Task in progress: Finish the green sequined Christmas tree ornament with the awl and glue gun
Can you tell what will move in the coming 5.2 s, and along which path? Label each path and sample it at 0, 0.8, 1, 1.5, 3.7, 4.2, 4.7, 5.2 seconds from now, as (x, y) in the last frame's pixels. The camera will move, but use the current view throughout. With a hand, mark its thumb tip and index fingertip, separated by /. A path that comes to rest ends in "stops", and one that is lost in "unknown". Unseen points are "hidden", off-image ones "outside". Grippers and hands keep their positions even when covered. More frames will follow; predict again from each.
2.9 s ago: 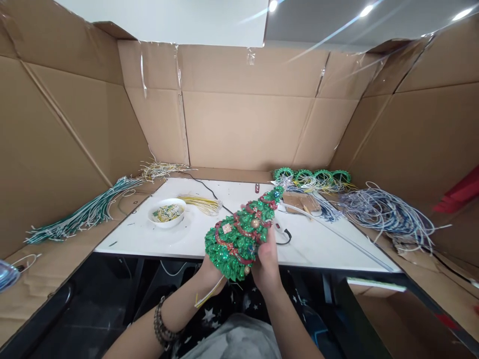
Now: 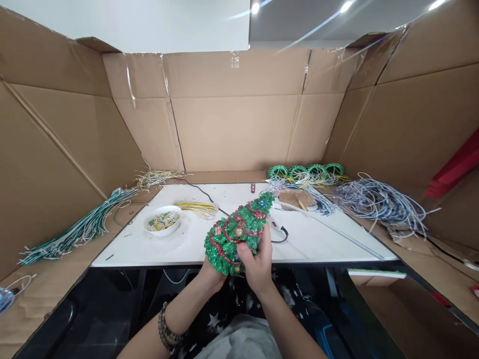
green sequined Christmas tree ornament: (237, 235) (236, 241) (240, 239) (226, 224) hidden hidden (222, 233) (228, 232)
left hand: (237, 229)/(243, 222) (236, 234)/(246, 228) (238, 235)/(244, 229) (227, 222)/(226, 217) unknown
right hand: (237, 240)/(245, 212) (238, 248)/(248, 220) (242, 245)/(250, 221) (240, 223)/(257, 198) (246, 230)/(244, 229) (247, 235)/(244, 236) (249, 245)/(247, 240) (248, 229)/(245, 204)

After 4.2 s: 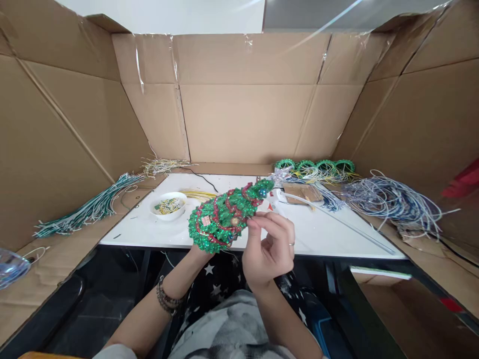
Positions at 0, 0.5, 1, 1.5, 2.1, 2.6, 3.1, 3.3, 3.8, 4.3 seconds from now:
green sequined Christmas tree ornament: hidden (227, 219) (233, 217) stops
right hand: (253, 220)/(250, 219) (255, 229)/(254, 223) (254, 214)/(252, 190) (252, 212)/(250, 198) (253, 212)/(256, 190) (254, 210)/(265, 188) (259, 213)/(253, 217) (257, 217)/(251, 220) (254, 219)/(253, 223) (266, 216)/(288, 195)

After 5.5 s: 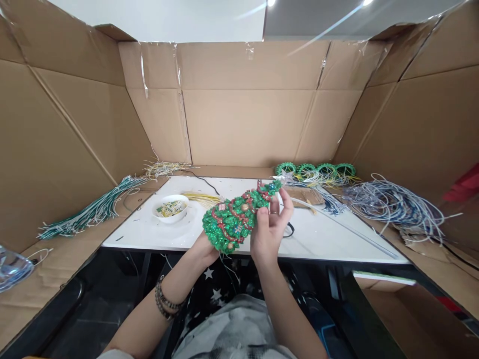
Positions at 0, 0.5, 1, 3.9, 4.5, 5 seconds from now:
green sequined Christmas tree ornament: (237, 218) (231, 213) (222, 204) hidden hidden hidden
red-handled metal awl tool: (260, 183) (260, 183) (260, 183) (259, 185) (265, 184) (360, 146)
left hand: (234, 211)/(241, 213) (230, 207)/(231, 202) (218, 201)/(222, 195) unknown
right hand: (260, 207)/(278, 192) (262, 206)/(255, 206) (284, 179)/(277, 185) (256, 191)/(257, 187) (260, 188)/(261, 183) (377, 131)/(352, 155)

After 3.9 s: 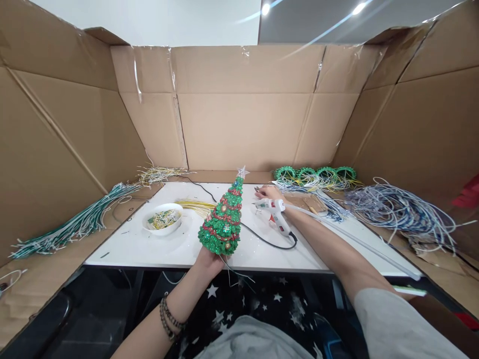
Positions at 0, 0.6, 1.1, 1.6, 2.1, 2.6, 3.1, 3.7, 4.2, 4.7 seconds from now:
green sequined Christmas tree ornament: hidden hidden hidden (230, 222) (232, 224) (236, 227) (242, 230) (234, 230) (231, 227) (219, 216)
red-handled metal awl tool: (257, 190) (263, 189) (361, 150) (421, 248) (266, 220) (265, 220) (276, 221) (272, 231) (263, 241) (247, 219)
right hand: (255, 197)/(256, 193) (258, 194)/(259, 189) (383, 135)/(357, 161) (368, 272)/(357, 254) (264, 227)/(269, 233) (281, 223)/(272, 225) (285, 227)/(283, 224) (282, 240)/(280, 250) (263, 243)/(268, 256) (243, 223)/(248, 230)

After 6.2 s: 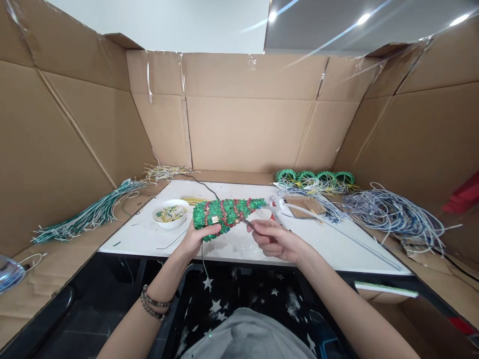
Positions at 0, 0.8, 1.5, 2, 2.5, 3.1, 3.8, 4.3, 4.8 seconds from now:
left hand: (222, 226)/(221, 210) (223, 224)/(220, 215) (224, 228)/(222, 213) (226, 227)/(222, 217) (223, 225)/(218, 215) (221, 226)/(218, 216) (226, 227)/(220, 219) (224, 225)/(216, 224) (222, 225)/(218, 219)

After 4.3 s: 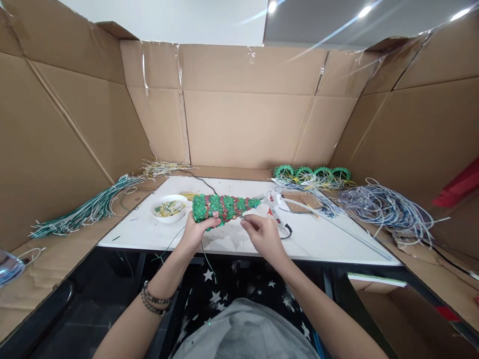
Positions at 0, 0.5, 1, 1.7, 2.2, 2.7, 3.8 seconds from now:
red-handled metal awl tool: (245, 218) (247, 221) (247, 223) (245, 219) (247, 221) (250, 223) (250, 228)
left hand: (223, 219)/(215, 218) (221, 219)/(217, 213) (220, 219)/(218, 211) (222, 219)/(215, 219) (222, 219)/(214, 218) (223, 223)/(212, 224) (212, 221)/(202, 218)
right hand: (243, 221)/(251, 233) (244, 223)/(244, 233) (245, 225)/(246, 236) (246, 222)/(241, 224) (245, 224)/(244, 230) (248, 224)/(248, 232) (249, 230)/(250, 242)

